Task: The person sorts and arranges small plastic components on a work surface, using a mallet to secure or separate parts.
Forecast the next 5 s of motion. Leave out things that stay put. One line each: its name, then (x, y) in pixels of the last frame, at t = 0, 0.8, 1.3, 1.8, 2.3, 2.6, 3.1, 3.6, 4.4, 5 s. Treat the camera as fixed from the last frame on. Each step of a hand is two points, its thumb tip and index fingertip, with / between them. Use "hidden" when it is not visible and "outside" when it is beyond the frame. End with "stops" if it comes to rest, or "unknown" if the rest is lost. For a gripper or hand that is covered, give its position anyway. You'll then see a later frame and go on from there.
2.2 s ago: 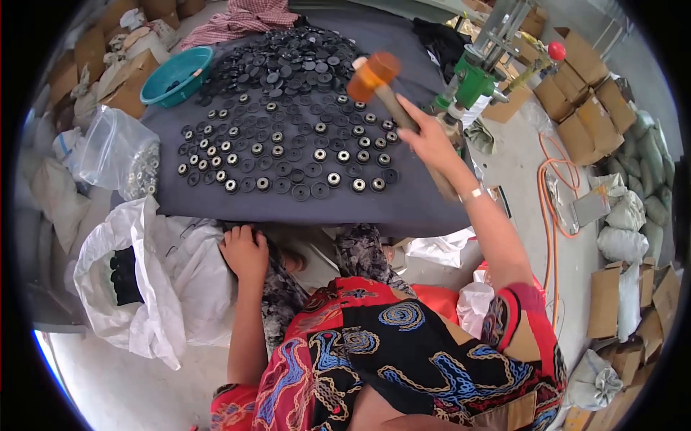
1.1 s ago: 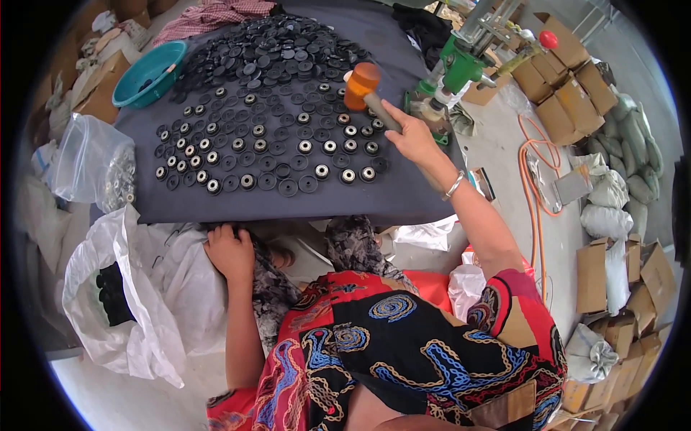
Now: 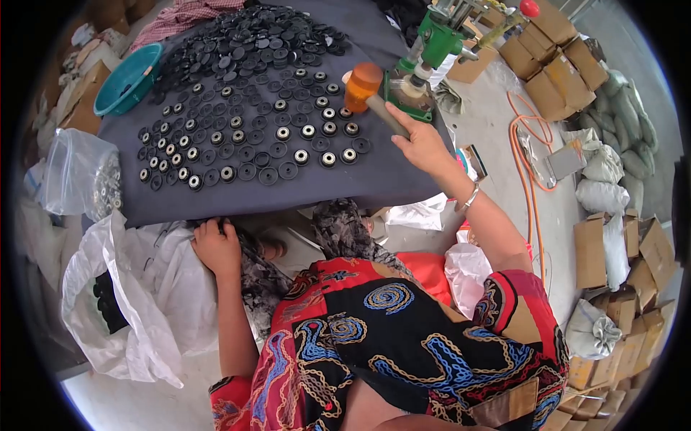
orange-headed mallet: (380, 107) (360, 112) (349, 102) (363, 129) (393, 132) (391, 158) (360, 133) (346, 158) (262, 104) (260, 117)
right hand: (397, 138)/(391, 102) (380, 143)/(366, 107) (369, 131)/(356, 97) (392, 164)/(376, 129) (410, 166)/(403, 126) (416, 194)/(402, 157) (385, 166)/(369, 124) (384, 191)/(359, 156) (288, 126)/(267, 91) (287, 139)/(263, 106)

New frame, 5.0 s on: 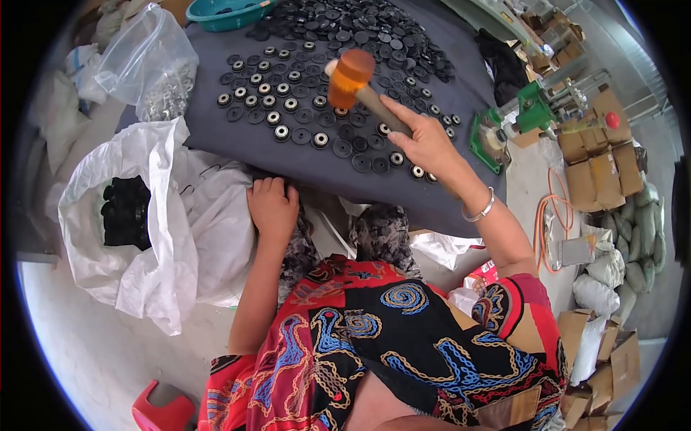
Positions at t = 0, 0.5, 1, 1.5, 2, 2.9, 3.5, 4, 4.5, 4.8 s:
orange-headed mallet: (375, 102) (333, 86) (357, 140) (310, 109) (319, 113) (301, 68) (283, 68) (269, 72) (241, 90) (252, 40)
right hand: (390, 134)/(383, 94) (357, 122)/(343, 82) (388, 169)/(370, 128) (335, 137)/(317, 100) (347, 147)/(326, 109) (326, 97)/(311, 62) (306, 92)/(292, 64) (294, 99)/(277, 65) (270, 111)/(251, 82) (270, 68)/(261, 40)

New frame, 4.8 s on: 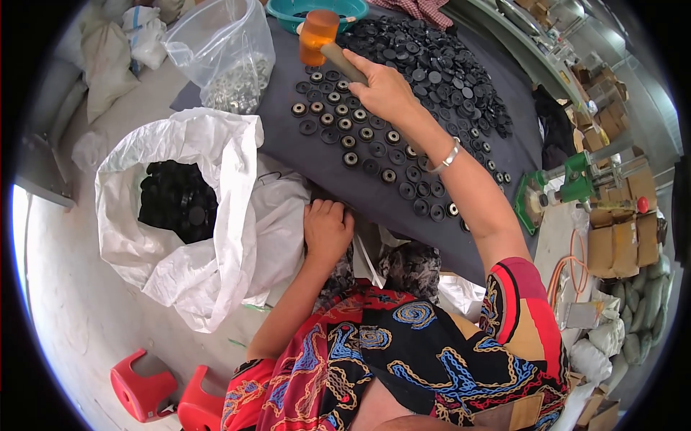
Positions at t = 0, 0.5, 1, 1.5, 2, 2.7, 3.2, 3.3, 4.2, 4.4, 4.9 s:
orange-headed mallet: (339, 58) (372, 67) (386, 77) (404, 87) (427, 122) (402, 127) (417, 178) (413, 181) (520, 302) (524, 281) (512, 271)
left hand: (347, 213)/(342, 212) (348, 214)/(343, 213) (348, 212)/(342, 213) (344, 212)/(339, 212) (340, 208)/(334, 207) (340, 204)/(335, 201) (340, 203)/(335, 201) (338, 203)/(333, 201) (452, 226)/(461, 218) (448, 229)/(456, 223) (398, 204)/(404, 189)
right hand: (352, 92)/(347, 60) (382, 90)/(379, 62) (396, 100)/(393, 69) (414, 120)/(413, 85) (439, 158)/(442, 114) (414, 168)/(414, 122) (434, 211)/(433, 170) (430, 216)/(429, 177) (507, 308)/(509, 306) (510, 301)/(532, 283) (496, 294)/(522, 273)

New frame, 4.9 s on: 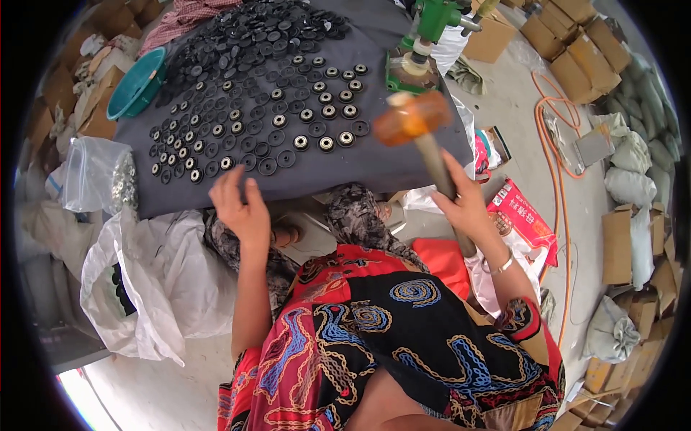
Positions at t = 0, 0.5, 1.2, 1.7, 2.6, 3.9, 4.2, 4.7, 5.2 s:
orange-headed mallet: (431, 154) (451, 260) hidden hidden hidden hidden hidden hidden hidden
black plastic disc: (361, 128) (361, 128) (362, 131) (375, 129) (379, 130) hidden hidden hidden hidden
black plastic disc: hidden hidden hidden hidden hidden hidden (312, 46) (337, 57) (337, 57)
black plastic disc: hidden hidden hidden hidden hidden hidden hidden (321, 33) (359, 57)
left hand: (249, 181)/(240, 167) (207, 147)/(183, 141) (211, 152)/(189, 146) (214, 157)/(194, 147) (219, 162)/(203, 150) (221, 166)/(208, 154) stops
right hand: (434, 190)/(443, 148) (443, 272)/(445, 272) (371, 142)/(363, 123) (376, 135)/(376, 121) (388, 143)/(380, 123) (317, 54)/(315, 47) (317, 50)/(311, 43) (322, 35)/(319, 31) (356, 63)/(358, 53)

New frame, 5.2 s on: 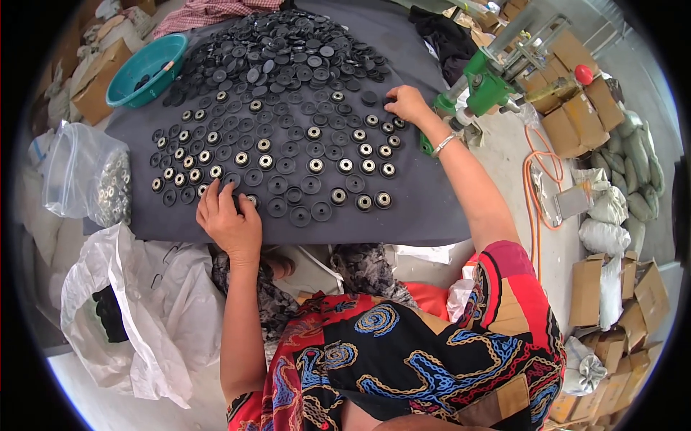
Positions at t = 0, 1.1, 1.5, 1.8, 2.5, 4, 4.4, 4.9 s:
left hand: (238, 197)/(230, 184) (239, 197)/(232, 185) (243, 198)/(234, 185) (248, 193)/(236, 183) (272, 192)/(257, 173) (244, 198)/(236, 186) stops
right hand: (386, 108)/(388, 97) (347, 105)/(353, 102) (336, 99)/(337, 95) (250, 104)/(249, 97) (107, 193)/(108, 190) (350, 112)/(350, 103) stops

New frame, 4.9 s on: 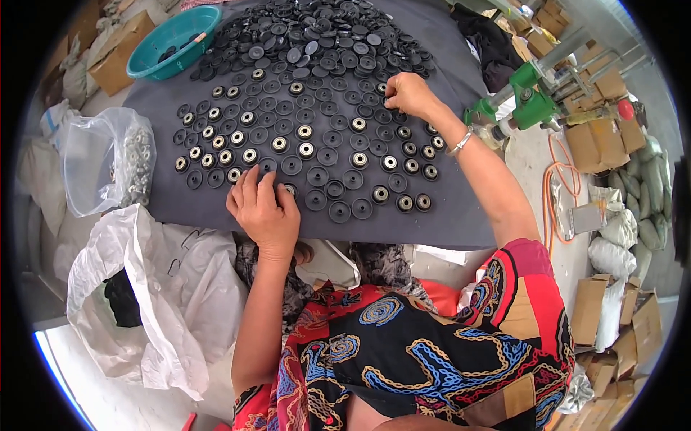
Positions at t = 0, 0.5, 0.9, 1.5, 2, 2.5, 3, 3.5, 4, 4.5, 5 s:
black plastic disc: hidden hidden hidden (411, 111) (401, 96) stops
black plastic disc: hidden hidden hidden hidden hidden hidden hidden (386, 104) (399, 113) (409, 126) (408, 128)
right hand: (388, 105)/(390, 98) (399, 104)/(402, 96) (399, 117)/(398, 106) (409, 121)/(408, 107) (399, 103)/(398, 89) (400, 103)/(396, 90) (399, 108)/(400, 99) (382, 111)/(386, 98) (399, 119)/(399, 106) (408, 135)/(405, 118) (408, 136)/(404, 120)

